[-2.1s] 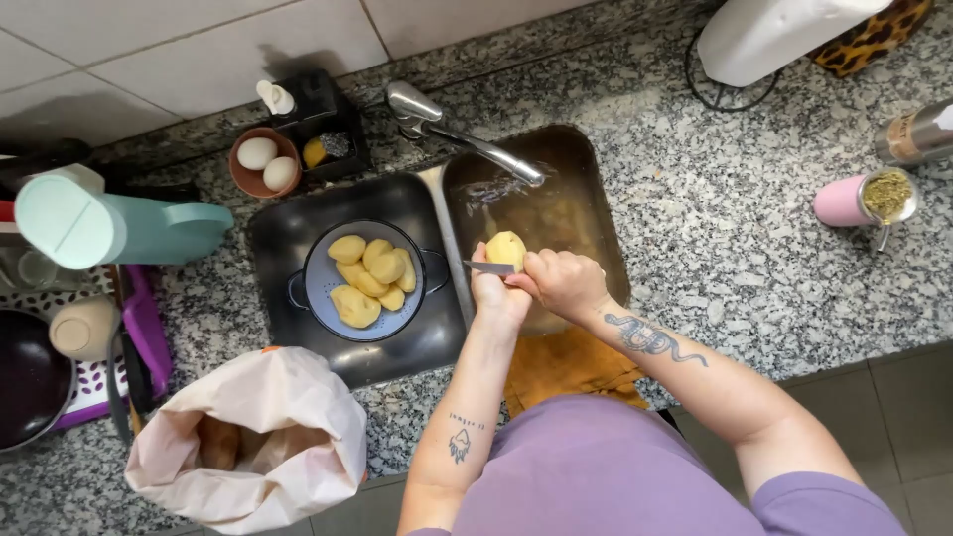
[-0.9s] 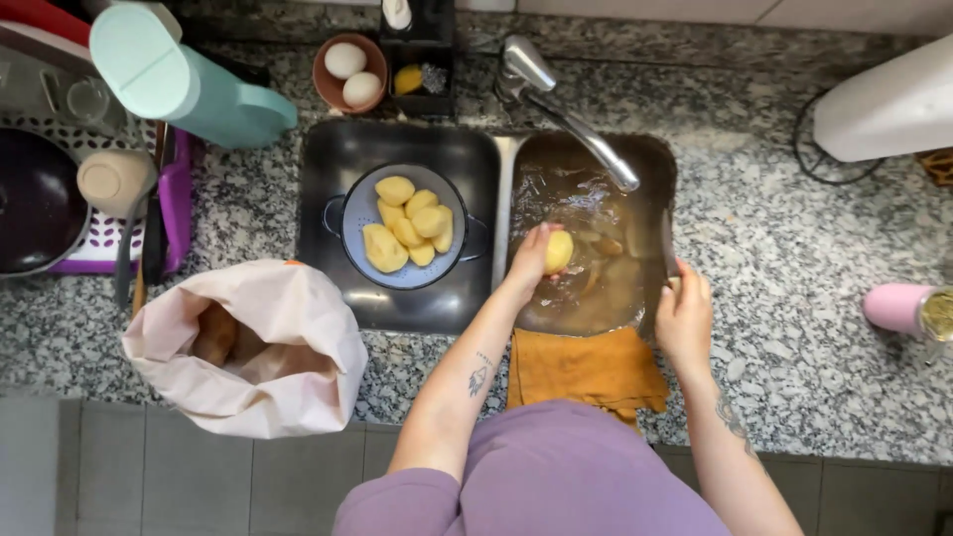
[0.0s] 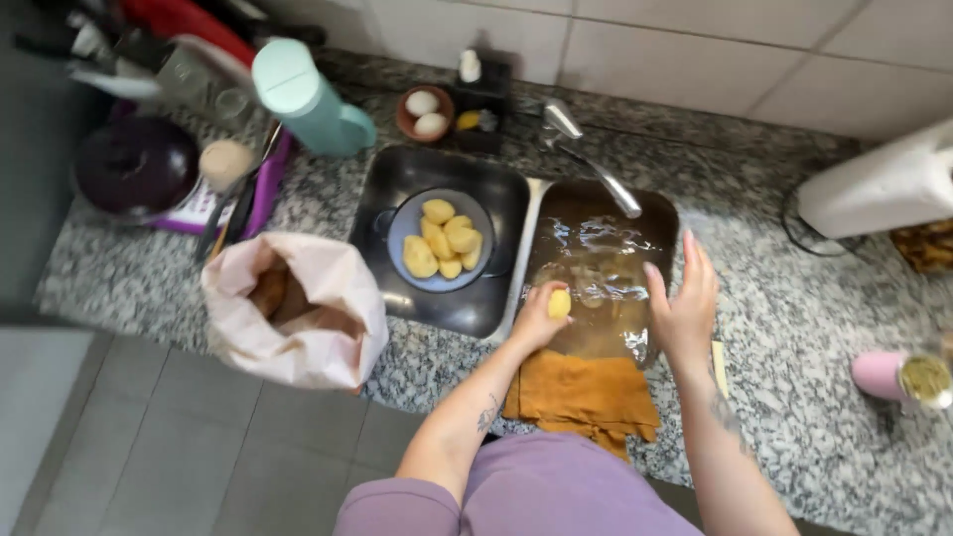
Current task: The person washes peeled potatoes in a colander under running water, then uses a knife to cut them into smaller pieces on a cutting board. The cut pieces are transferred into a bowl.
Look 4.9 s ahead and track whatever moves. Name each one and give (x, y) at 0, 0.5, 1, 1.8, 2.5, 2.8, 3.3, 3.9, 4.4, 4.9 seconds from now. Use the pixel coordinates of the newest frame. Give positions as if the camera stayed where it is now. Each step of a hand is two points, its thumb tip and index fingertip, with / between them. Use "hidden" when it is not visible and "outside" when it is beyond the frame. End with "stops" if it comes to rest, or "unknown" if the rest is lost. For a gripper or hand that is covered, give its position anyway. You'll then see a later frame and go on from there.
chrome faucet with swivel spout: (596, 170) (579, 161) (508, 169) stops
round peeled potato: (558, 304) (467, 274) (452, 201) (464, 223) hidden hidden hidden hidden hidden hidden
left hand: (572, 322)/(565, 285) (489, 285)/(463, 250) (470, 216)/(457, 185) (455, 197)/(469, 204) (433, 270)/(438, 227) (431, 223)/(416, 199) (462, 234)/(474, 201) (462, 246)/(468, 226) (464, 230)/(465, 210) (416, 205)/(420, 205)
right hand: (645, 269)/(688, 234) (571, 186)/(613, 152) (517, 130)/(537, 89) (511, 173)/(523, 174) (443, 235)/(454, 222) (451, 235)/(461, 221) (448, 228)/(473, 214) (452, 222)/(460, 225) (469, 213)/(470, 221) (465, 218)/(468, 211)

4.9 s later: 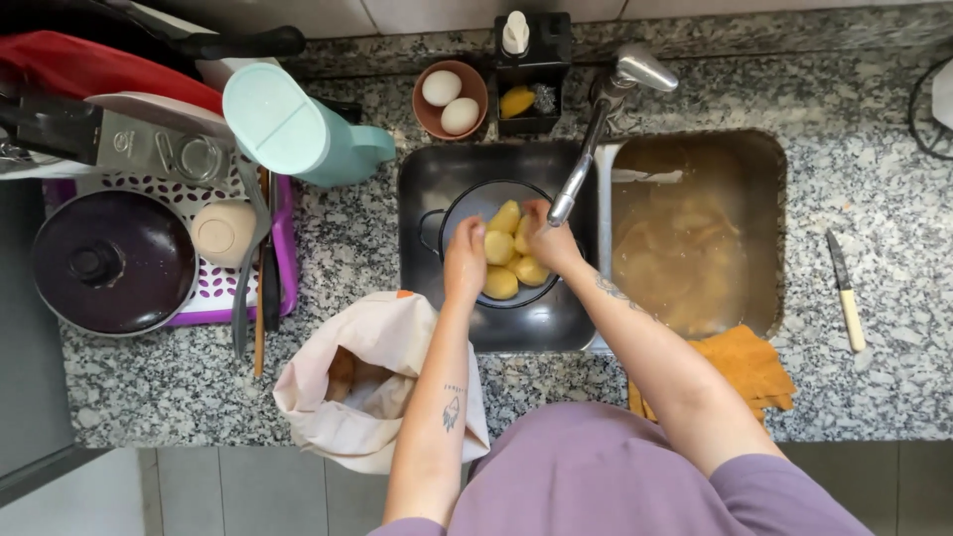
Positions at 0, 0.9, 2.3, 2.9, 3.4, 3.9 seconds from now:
paring knife with cream handle: (846, 290) (855, 285) (525, 277) (556, 243) (580, 217) (592, 224)
medium peeled potato: hidden (532, 207) (521, 264) hidden hidden hidden
left hand: (478, 226)/(477, 219) (543, 221)/(539, 206) (505, 250)/(526, 241) (511, 258)/(520, 240) (497, 256)/(475, 219) (573, 260)/(573, 239)
right hand: (530, 216)/(528, 205) (817, 298)/(869, 294) (514, 298)/(541, 292) (540, 233)/(523, 209) (570, 235)/(582, 222) (586, 243)/(594, 227)

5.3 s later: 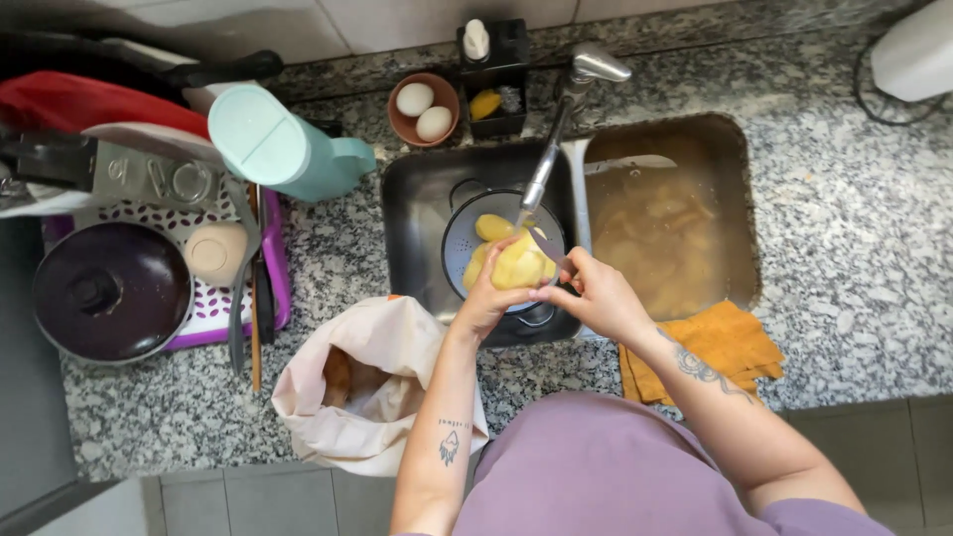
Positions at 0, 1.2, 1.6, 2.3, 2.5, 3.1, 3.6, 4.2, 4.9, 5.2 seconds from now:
paring knife with cream handle: (558, 264) (560, 278) (570, 271) (588, 258) (576, 262) (612, 257) (601, 253) (649, 227) (604, 256) (601, 257)
large peeled potato: (520, 262) (566, 259) (561, 263) (566, 273) (570, 260) (596, 263) (593, 256) (551, 217) (586, 259) (590, 257)
left hand: (545, 297)/(517, 236) (578, 300)/(548, 225) (575, 302)/(557, 233) (589, 316)/(563, 241) (591, 302)/(560, 233) (581, 301)/(585, 234) (579, 284)/(579, 229) (557, 253)/(536, 196) (590, 268)/(575, 221) (591, 266)/(574, 214)
right hand: (538, 294)/(564, 279) (565, 290)/(592, 286) (568, 281)/(565, 300) (557, 300)/(602, 279) (569, 286)/(602, 280) (573, 303)/(620, 282) (573, 289)/(611, 283) (649, 232)/(635, 265) (570, 296)/(621, 273) (577, 292)/(623, 273)

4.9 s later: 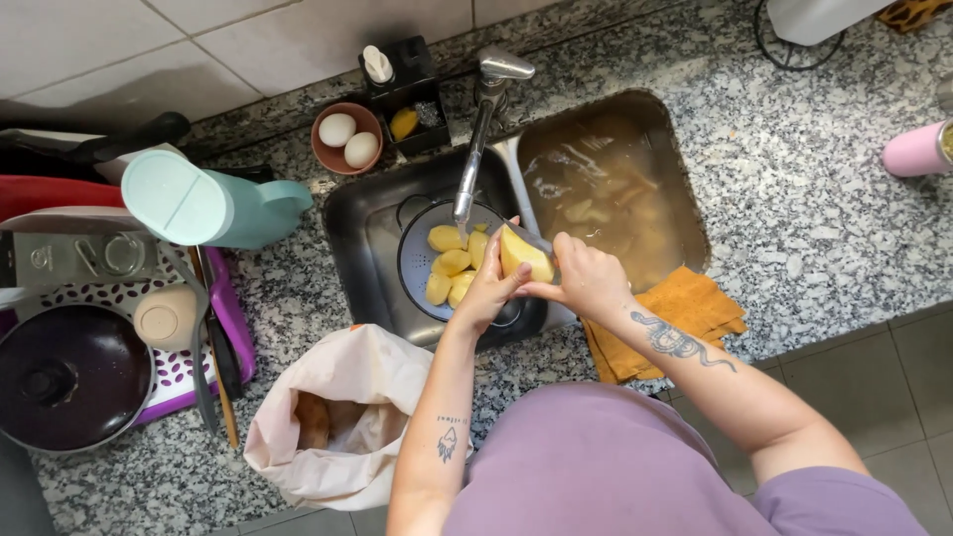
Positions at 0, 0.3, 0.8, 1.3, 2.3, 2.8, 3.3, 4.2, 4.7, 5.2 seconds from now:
paring knife with cream handle: (545, 247) (543, 249) (535, 255) (536, 257) (570, 225) (569, 230) (518, 256) (521, 260) (572, 220) (551, 232)
large peeled potato: (523, 255) (523, 253) (517, 251) (520, 255) (506, 256) (483, 247) (497, 251) (501, 251) (489, 245) (454, 238)
left hand: (532, 262)/(512, 219) (531, 261)/(507, 213) (524, 260)/(503, 213) (531, 259)/(512, 216) (495, 248)/(501, 215) (452, 224)/(460, 215) (507, 269)/(486, 224) (514, 264)/(493, 223) (494, 250)/(473, 213) (437, 245)/(426, 239)
right hand: (519, 293)/(564, 261) (526, 288)/(567, 261) (538, 274)/(561, 268) (538, 264)/(555, 278) (572, 235)/(585, 249) (551, 258)/(575, 254) (512, 276)/(543, 264) (523, 268)/(545, 272) (565, 230)/(582, 247) (540, 253)/(550, 246)

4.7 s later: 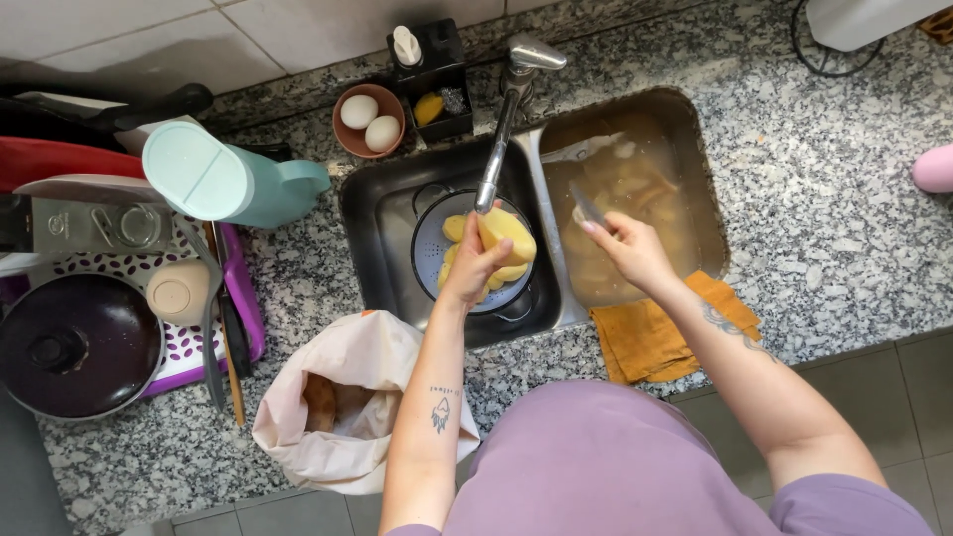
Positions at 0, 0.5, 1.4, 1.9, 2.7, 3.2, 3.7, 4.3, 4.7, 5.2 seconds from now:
paring knife with cream handle: (594, 216) (571, 228) hidden hidden (537, 267) (523, 268) (528, 262) (608, 217) (532, 251) (517, 262)
blue-gray colander: (474, 252) (474, 252) (471, 257) (454, 252) stops
large peeled potato: (508, 237) (475, 229) stops
small peeled potato: hidden hidden hidden hidden (462, 245) (506, 284) (518, 276) (497, 238) (509, 265) (513, 268)
left hand: (514, 242)/(494, 203) (453, 234)/(442, 227) (420, 279)/(408, 265) (426, 230)/(413, 191) (482, 259)/(465, 229) (522, 307)/(513, 267) (545, 302)/(527, 261) (522, 255)/(499, 218) (494, 234)/(507, 247) (512, 233)/(529, 256)
right hand: (586, 226)/(602, 244) (559, 248)/(569, 241) (514, 219)/(516, 221) (504, 275)/(519, 268) (542, 270)/(543, 284) (509, 304)/(543, 287) (523, 288)/(551, 285) (619, 210)/(600, 251) (516, 284)/(549, 269) (514, 292)/(544, 277)

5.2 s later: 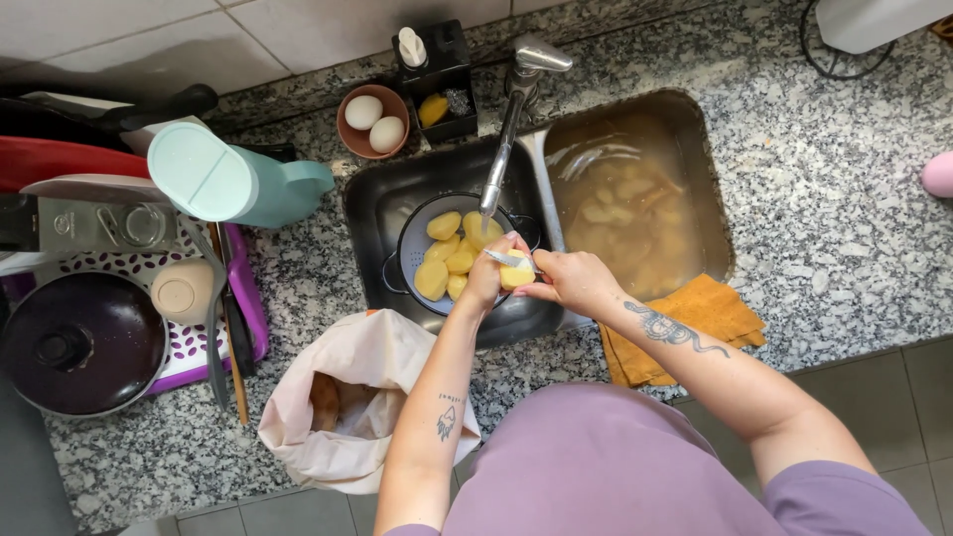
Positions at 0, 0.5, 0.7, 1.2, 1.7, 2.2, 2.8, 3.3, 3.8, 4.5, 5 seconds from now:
paring knife with cream handle: (521, 264) (614, 246) (603, 226) (557, 82) (581, 83) (514, 272) (494, 287) (634, 255) (630, 232) (671, 296) (796, 237)
small peeled potato: (517, 270) (501, 240) (474, 231) hidden hidden hidden hidden hidden hidden hidden hidden
oval peeled potato: (432, 278) (432, 278) (432, 278) (432, 278) (439, 274) (490, 278) (492, 267) (444, 256) (428, 266) stops
left hand: (516, 234)/(533, 257) (492, 216)/(503, 225) (491, 233)/(482, 223) (400, 251)/(409, 226) (444, 292)/(429, 260) (475, 252)/(483, 248) (470, 250)/(493, 257) (431, 244)/(429, 253) (474, 283)/(482, 259) (489, 311)/(502, 291) (583, 325)/(579, 295)
right hand: (518, 293)/(548, 278) (604, 206)/(600, 204) (587, 226)/(591, 221) (584, 99)/(559, 47) (585, 104)/(588, 68) (498, 328)/(526, 293) (492, 303)/(525, 294) (634, 197)/(630, 232) (614, 270)/(620, 239) (678, 322)/(672, 287) (799, 273)/(804, 242)

